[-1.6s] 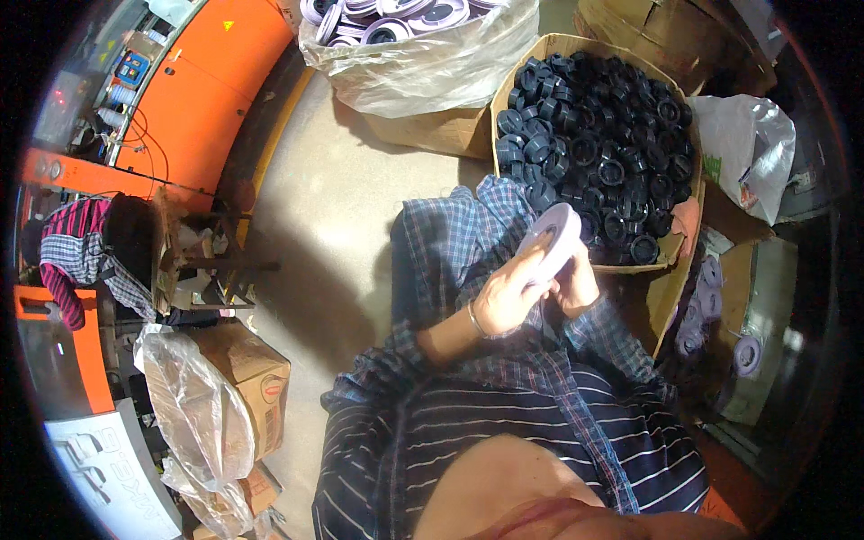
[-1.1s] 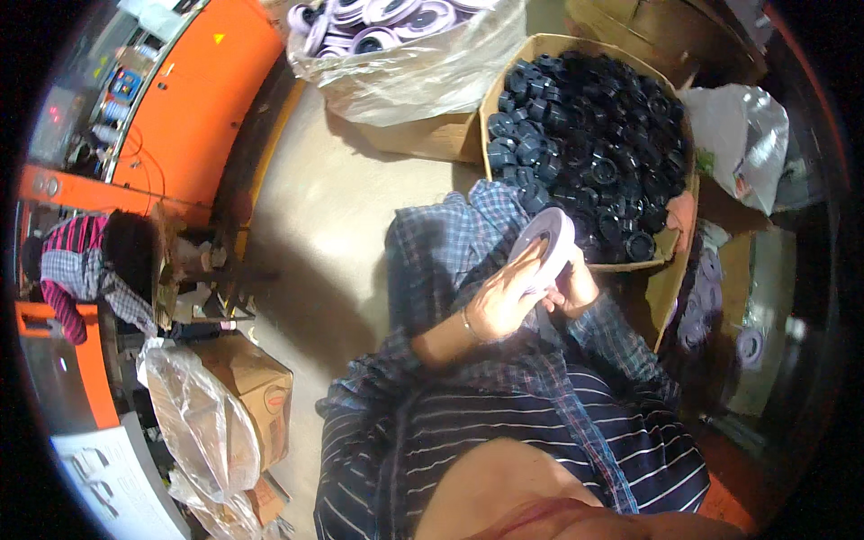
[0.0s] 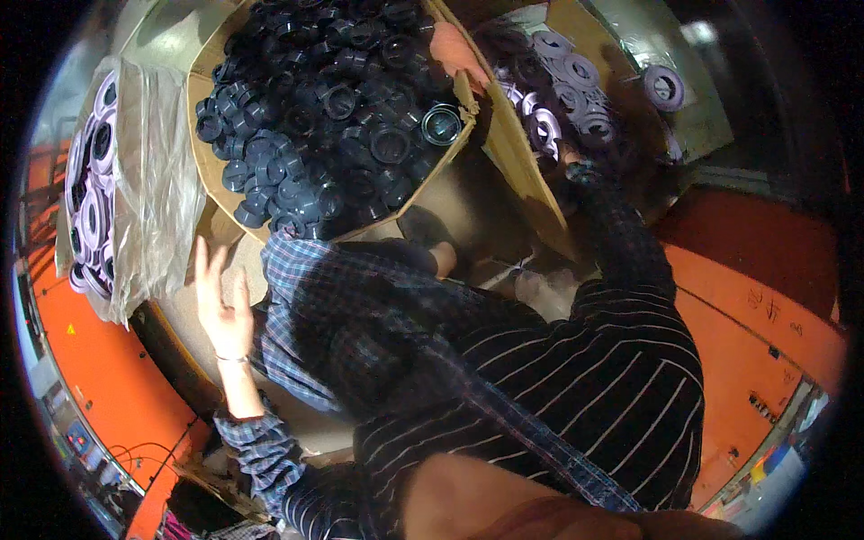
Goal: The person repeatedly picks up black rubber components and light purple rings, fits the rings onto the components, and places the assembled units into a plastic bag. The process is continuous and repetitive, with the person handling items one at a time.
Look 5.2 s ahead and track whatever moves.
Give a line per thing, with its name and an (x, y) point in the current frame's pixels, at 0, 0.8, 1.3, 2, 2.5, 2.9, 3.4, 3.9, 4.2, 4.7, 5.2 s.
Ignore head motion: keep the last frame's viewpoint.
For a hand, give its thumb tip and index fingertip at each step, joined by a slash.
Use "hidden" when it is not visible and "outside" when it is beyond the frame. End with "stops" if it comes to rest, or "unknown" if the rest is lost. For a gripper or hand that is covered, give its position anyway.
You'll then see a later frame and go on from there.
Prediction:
light purple ring: hidden (569, 144) (349, 140) (276, 130) stops
light purple ring: hidden hidden (344, 47) (283, 82) (283, 82) (283, 82) (283, 82) (283, 82) (283, 82) (283, 82) hidden
light purple ring: hidden hidden hidden hidden (575, 117) (575, 148) (460, 65) (331, 154) stops
light purple ring: hidden hidden hidden hidden hidden hidden hidden hidden hidden (553, 63) (331, 91)
light purple ring: hidden hidden hidden hidden hidden hidden hidden hidden hidden (521, 49) (305, 74)
left hand: (230, 274)/(213, 251) (257, 272)/(250, 258) (244, 242)/(242, 228) (236, 251)/(236, 238) (275, 200)/(276, 185) (280, 202)/(282, 187) (292, 194)/(292, 179) (288, 214)/(288, 197) (299, 218)/(296, 196) (292, 210)/(290, 198) (293, 215)/(290, 203)
right hand: (544, 132)/(551, 132) (567, 117)/(573, 111) (567, 46)/(562, 31) (602, 138)/(629, 134) (584, 143)/(596, 121) (595, 145)/(600, 135) (588, 74)/(580, 38) (524, 118)/(549, 110) (535, 120)/(541, 118) (587, 83)/(584, 59) (512, 147)/(526, 127)

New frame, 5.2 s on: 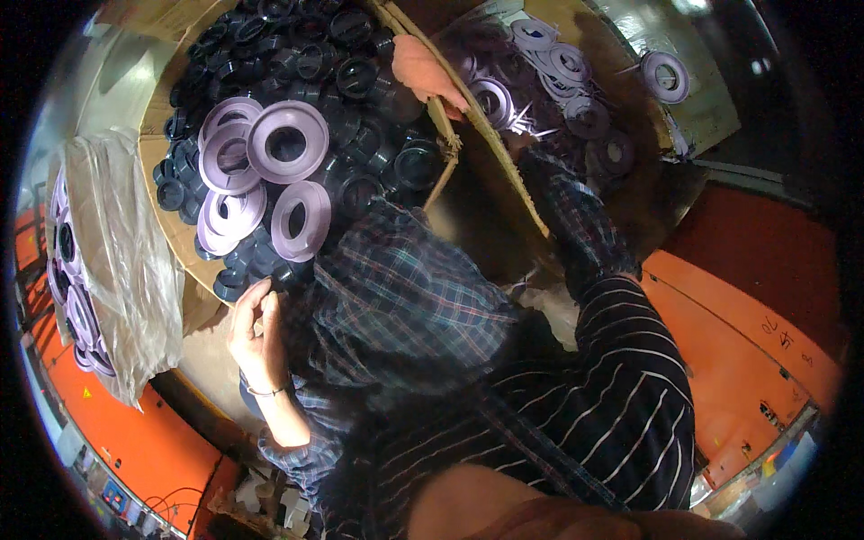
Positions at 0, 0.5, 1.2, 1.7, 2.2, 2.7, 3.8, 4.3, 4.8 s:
light purple ring: hidden (562, 134) (600, 127) (311, 115) (224, 172) stops
light purple ring: hidden hidden hidden (339, 73) (271, 67) stops
pair of light purple rings: hidden hidden hidden hidden hidden (574, 168) (310, 98) stops
left hand: (270, 298)/(265, 284) (273, 292)/(269, 278) (274, 290)/(270, 276) (275, 289)/(270, 274) (271, 293)/(266, 279) (270, 296)/(268, 281) (278, 306)/(270, 290) (280, 318)/(271, 298) (288, 309)/(277, 291)
right hand: (502, 154)/(515, 130) (559, 159)/(574, 134) (612, 121)/(631, 114) (568, 100)/(568, 95) (549, 180)/(565, 171) (578, 137)/(584, 125) (502, 93)/(512, 68) (452, 77)/(452, 51) (494, 76)/(499, 46)

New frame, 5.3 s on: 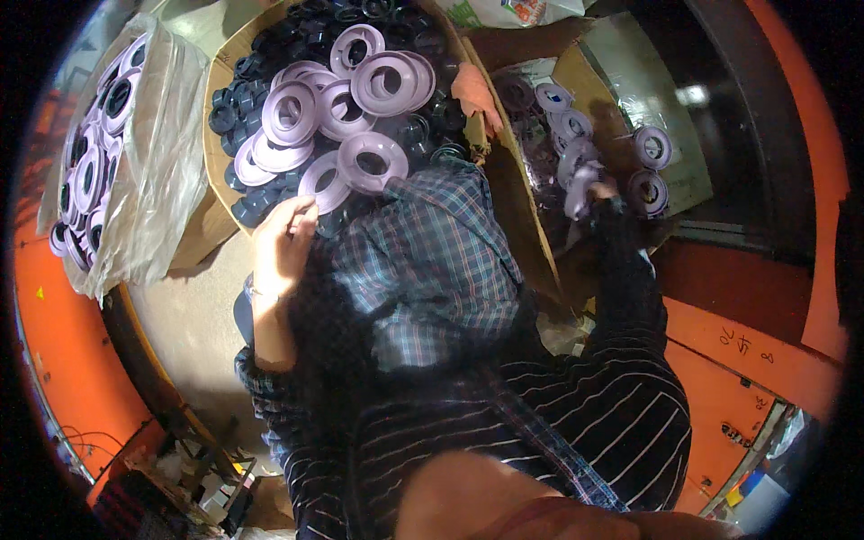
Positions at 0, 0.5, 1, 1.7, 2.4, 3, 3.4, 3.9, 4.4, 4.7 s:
light purple ring: (325, 181) (325, 181) (325, 181) (327, 183) (303, 152) (282, 155) (309, 160) (311, 152) (308, 151) (329, 140)
bunch of light purple rings: (581, 192) (594, 115) (533, 72) (373, 133) stops
left hand: (311, 212)/(308, 197) (311, 208)/(308, 196) (318, 207)/(316, 195) (315, 210)/(312, 198) (294, 166)/(289, 150) (272, 161)/(274, 153) (292, 161)/(292, 155) (283, 159)/(288, 150) (278, 160)/(280, 148) (303, 154)/(303, 140)
right hand: (581, 154)/(591, 135) (602, 117)/(615, 105) (548, 71)/(537, 46) (597, 109)/(602, 111) (509, 122)/(534, 105) (454, 104)/(460, 103) (572, 82)/(579, 74) (454, 58)/(461, 48) (461, 59)/(479, 43) (372, 125)/(379, 105)

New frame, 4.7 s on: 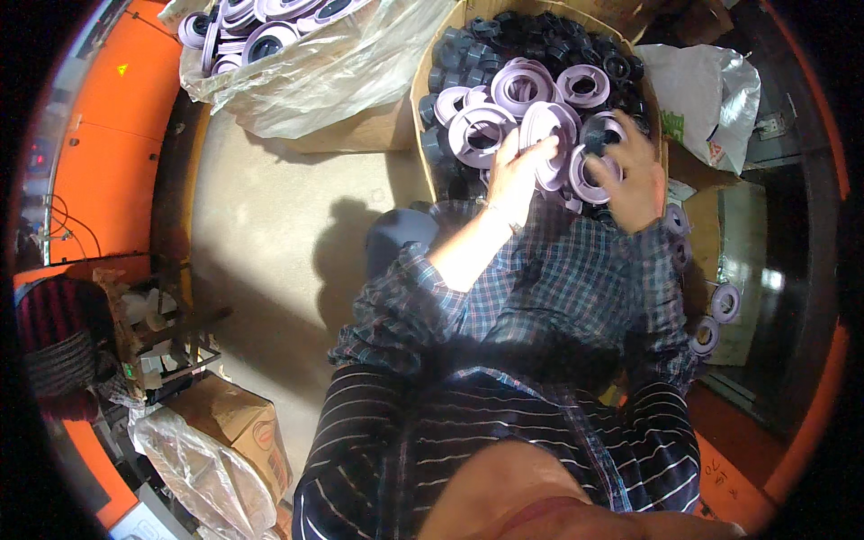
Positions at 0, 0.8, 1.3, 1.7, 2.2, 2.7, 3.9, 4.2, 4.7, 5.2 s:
light purple ring: (545, 144) (559, 147) (584, 138) (598, 150) (591, 145) (593, 147) (564, 137) (583, 139) (575, 136) (591, 145)
black round cap: (598, 134) (583, 168) hidden hidden hidden hidden hidden hidden hidden hidden
left hand: (549, 145)/(549, 133) (570, 160)/(561, 152) (592, 163)/(577, 148) (616, 195)/(616, 167) (608, 184)/(603, 160) (611, 188)/(607, 160) (572, 144)/(564, 148) (589, 164)/(580, 147) (586, 162)/(569, 151) (595, 177)/(584, 156)
right hand: (596, 163)/(608, 153) (566, 183)/(586, 141) (607, 152)/(619, 135) (601, 148)/(610, 127) (604, 151)/(613, 131) (604, 155)/(613, 135) (586, 166)/(593, 142) (598, 153)/(606, 135) (596, 156)/(605, 131) (600, 148)/(612, 125)

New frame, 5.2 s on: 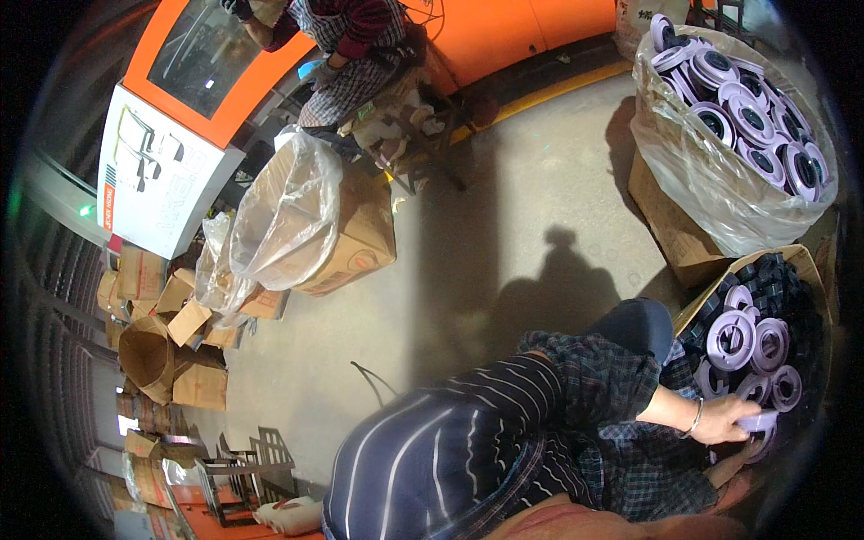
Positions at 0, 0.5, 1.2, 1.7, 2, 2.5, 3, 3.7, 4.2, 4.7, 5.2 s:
light purple ring: (757, 421) (755, 427) (755, 417) (755, 429) (756, 412) (754, 424) (755, 413) (754, 429) (753, 412) (756, 422) (739, 413)
left hand: (738, 439)/(749, 421) (729, 459)/(746, 442) (737, 436)/(750, 417) (731, 448)/(750, 429) (739, 431)/(749, 412) (731, 449)/(748, 429) (738, 432)/(751, 413) (731, 451)/(748, 433) (736, 432)/(748, 411) (735, 445)/(753, 421) (754, 392)/(748, 395)

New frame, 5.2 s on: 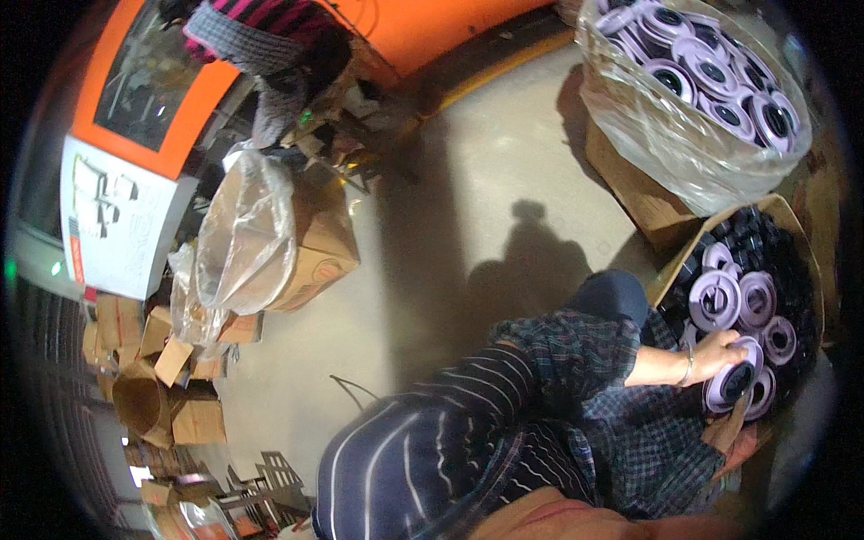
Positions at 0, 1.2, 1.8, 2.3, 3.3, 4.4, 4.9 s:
light purple ring: (733, 375) (725, 302) (719, 247) (720, 249) (742, 294) (744, 301) (748, 311)
black round cap: (736, 381) hidden hidden hidden (746, 316) (747, 317) (750, 323)
left hand: (746, 353)/(741, 356) (730, 269)/(724, 248) (733, 269)/(723, 238) (727, 273)/(726, 240) (739, 312)/(745, 298) (736, 325)/(741, 304) (736, 335)/(745, 308)
right hand: (741, 395)/(737, 386) (719, 321)/(733, 330) (719, 305)/(720, 305) (660, 321)/(667, 328) (732, 323)/(762, 307) (739, 328)/(767, 314) (738, 325)/(757, 308)

